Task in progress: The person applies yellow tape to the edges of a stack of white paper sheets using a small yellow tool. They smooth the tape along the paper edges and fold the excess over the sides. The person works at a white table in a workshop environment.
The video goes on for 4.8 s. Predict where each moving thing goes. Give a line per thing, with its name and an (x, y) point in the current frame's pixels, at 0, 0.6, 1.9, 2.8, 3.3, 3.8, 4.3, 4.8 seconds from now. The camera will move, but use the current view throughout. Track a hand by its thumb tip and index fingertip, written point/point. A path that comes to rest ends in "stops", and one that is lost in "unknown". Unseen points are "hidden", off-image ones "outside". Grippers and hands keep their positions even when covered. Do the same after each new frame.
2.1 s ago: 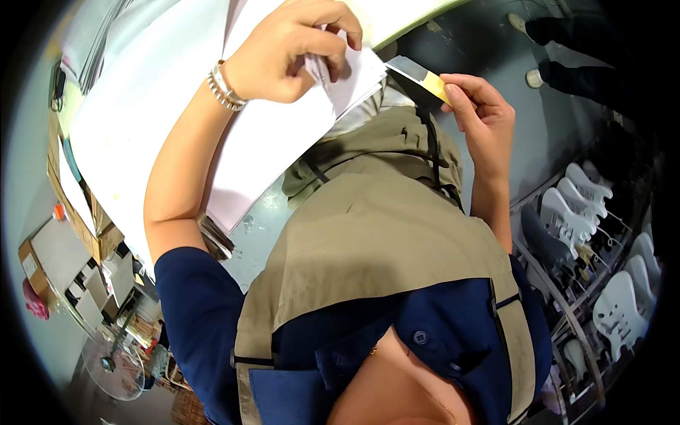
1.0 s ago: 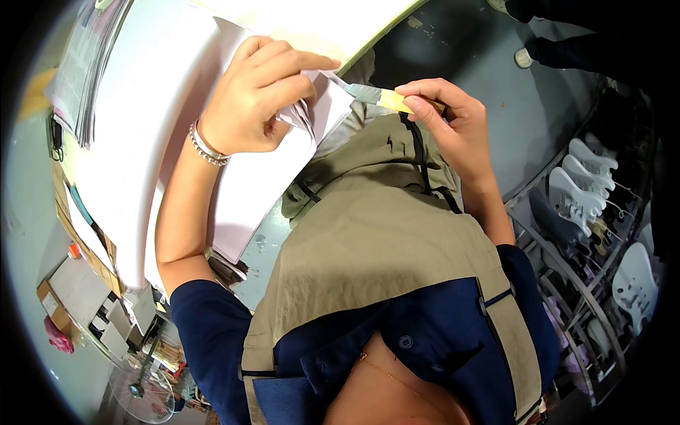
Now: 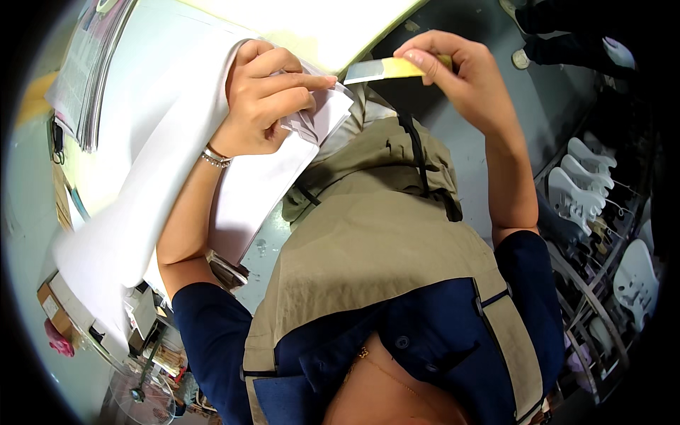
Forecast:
yellow-handled blade: (389, 68) (363, 80) (365, 87) (324, 149) (260, 268) (393, 93) (389, 100) (397, 92)
stack of white paper sheets: (253, 175) (252, 176) (252, 174) (243, 180) (221, 189) (252, 174) stops
left hand: (279, 114)/(290, 104) (269, 113)/(294, 102) (271, 109)/(302, 100) (286, 101)/(296, 97) (168, 82)/(252, 54) (272, 115)/(286, 104) (273, 119)/(274, 112) (279, 119)/(273, 115)
right hand: (406, 52)/(399, 53) (366, 63)/(367, 68) (360, 72)/(361, 78) (327, 140)/(321, 140) (270, 262)/(269, 255) (417, 95)/(411, 89) (415, 103)/(406, 94) (420, 98)/(413, 91)

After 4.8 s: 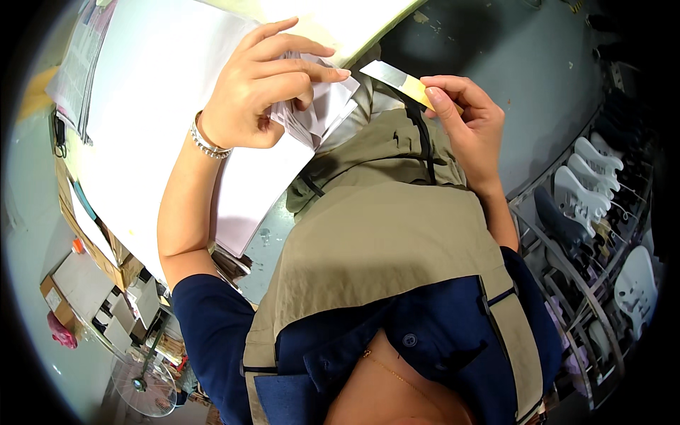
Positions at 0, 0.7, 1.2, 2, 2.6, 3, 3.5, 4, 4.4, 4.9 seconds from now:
yellow-handled blade: (406, 84) (398, 87) (395, 87) (392, 89) (391, 88) (390, 88) (391, 64) (380, 64) (375, 71) (373, 72)
left hand: (283, 109)/(276, 105) (275, 102)/(293, 92) (270, 105)/(290, 91) (275, 100)/(285, 90) (268, 102)/(283, 92) (268, 100)/(284, 92) (279, 99)/(302, 87) (283, 105)/(296, 84) (281, 102)/(296, 85) (277, 89)/(309, 80)
right hand: (430, 91)/(422, 83) (419, 87)/(413, 83) (419, 90)/(412, 85) (415, 93)/(408, 81) unknown

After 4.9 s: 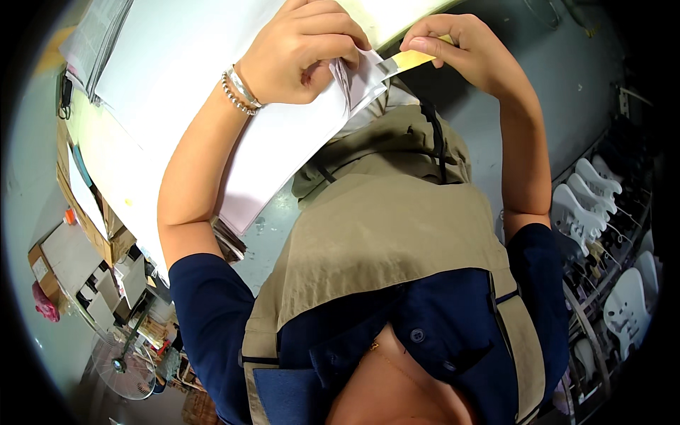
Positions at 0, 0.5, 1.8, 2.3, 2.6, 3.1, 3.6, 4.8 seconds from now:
yellow-handled blade: (402, 62) (394, 73) (432, 72) (426, 83) (424, 84) (428, 77) (426, 52) (403, 66)
left hand: (307, 63)/(342, 58) (330, 64)/(344, 60) (318, 66)/(321, 63) (302, 73)/(319, 68) (311, 74)/(320, 66) (321, 89)/(312, 69) (322, 86)/(317, 68) (306, 63)/(336, 57)
right hand: (408, 42)/(405, 49) (395, 56)/(392, 60) (455, 80)/(451, 72) (448, 87)/(441, 79) (447, 88)/(439, 79) (450, 84)/(443, 73) (445, 44)/(440, 41) (407, 48)/(401, 53)

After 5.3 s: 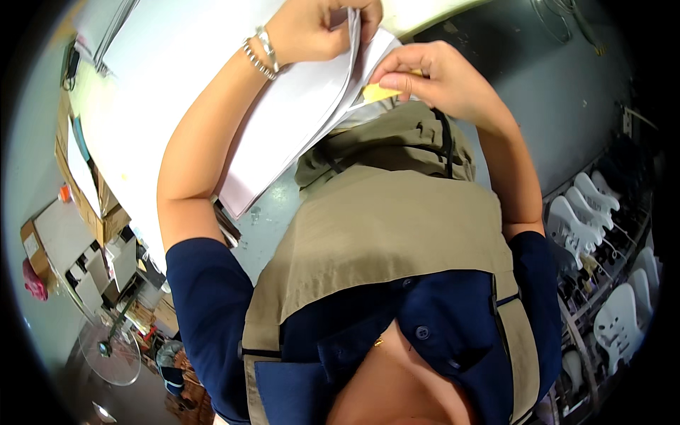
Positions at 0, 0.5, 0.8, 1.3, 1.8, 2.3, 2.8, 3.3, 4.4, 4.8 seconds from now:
yellow-handled blade: (378, 91) (266, 221) (438, 105) (439, 69) (428, 86) (420, 45) (421, 34) (421, 40) stops
stack of white paper sheets: (289, 104) (273, 101) (284, 108) (290, 105) (290, 108) (257, 74) (268, 79) (276, 71) stops
left hand: (342, 31)/(354, 33) outside (348, 24)/(336, 33) (351, 37)/(346, 31) (362, 72)/(348, 59) (302, 14)/(316, 7) (322, 44)/(314, 25) (324, 35)/(310, 26) (331, 53)/(312, 25) (329, 53)/(312, 24)
right hand: (380, 84)/(378, 85) (280, 217)/(279, 210) (456, 100)/(443, 96) (457, 75)/(449, 68) (453, 89)/(440, 72) (449, 50)/(434, 38) (446, 39)/(432, 31) (446, 45)/(433, 36) stops

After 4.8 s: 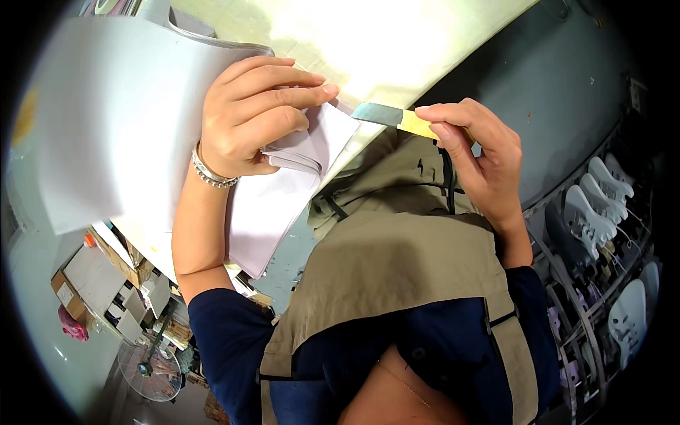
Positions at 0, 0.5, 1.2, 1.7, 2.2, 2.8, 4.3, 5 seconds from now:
yellow-handled blade: (404, 119) (403, 119) (333, 63) (321, 72) (325, 75) (325, 73) (406, 54) (398, 90)
left hand: (311, 155)/(287, 119) (300, 136)/(286, 126) (290, 133)/(280, 119) (285, 127)/(286, 112) (289, 125)/(315, 98) (293, 119)/(313, 97) (288, 116)/(318, 94) (286, 117)/(321, 98)
right hand: (434, 122)/(423, 110) (435, 122)/(423, 110) (331, 117)/(341, 111) (321, 123)/(340, 121) (324, 124)/(344, 124) (323, 124)/(344, 123) (412, 97)/(413, 90) (432, 78)/(416, 75)

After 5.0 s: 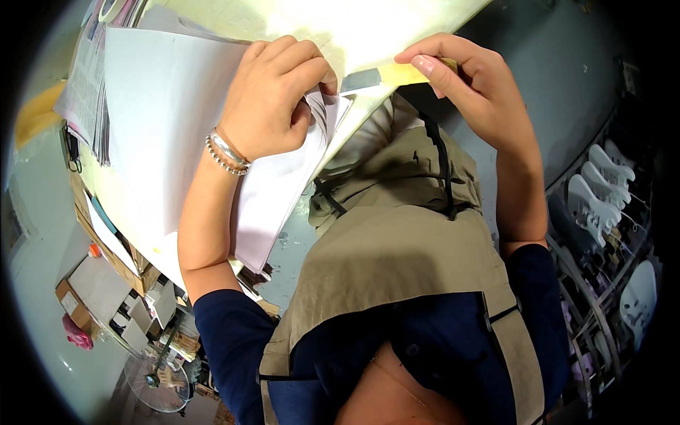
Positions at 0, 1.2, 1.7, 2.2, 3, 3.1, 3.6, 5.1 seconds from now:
yellow-handled blade: (387, 75) (363, 100) (288, 234) (379, 147) (397, 95) (398, 94) (394, 94) (285, 236)
stack of white paper sheets: (268, 181) (265, 177) (246, 190) (261, 174) stops
left hand: (283, 109)/(316, 89) (286, 101)/(319, 88) (285, 66)/(264, 72) (279, 101)/(287, 93) (276, 124)/(278, 116) (278, 126)/(278, 116) (282, 134)/(275, 116) (282, 84)/(283, 87)
right hand: (417, 60)/(403, 60) (356, 81)/(356, 92) (289, 227)/(292, 225) (402, 141)/(388, 134) (426, 93)/(416, 88) (427, 93)/(417, 87) (423, 89)/(413, 81) (286, 236)/(288, 231)

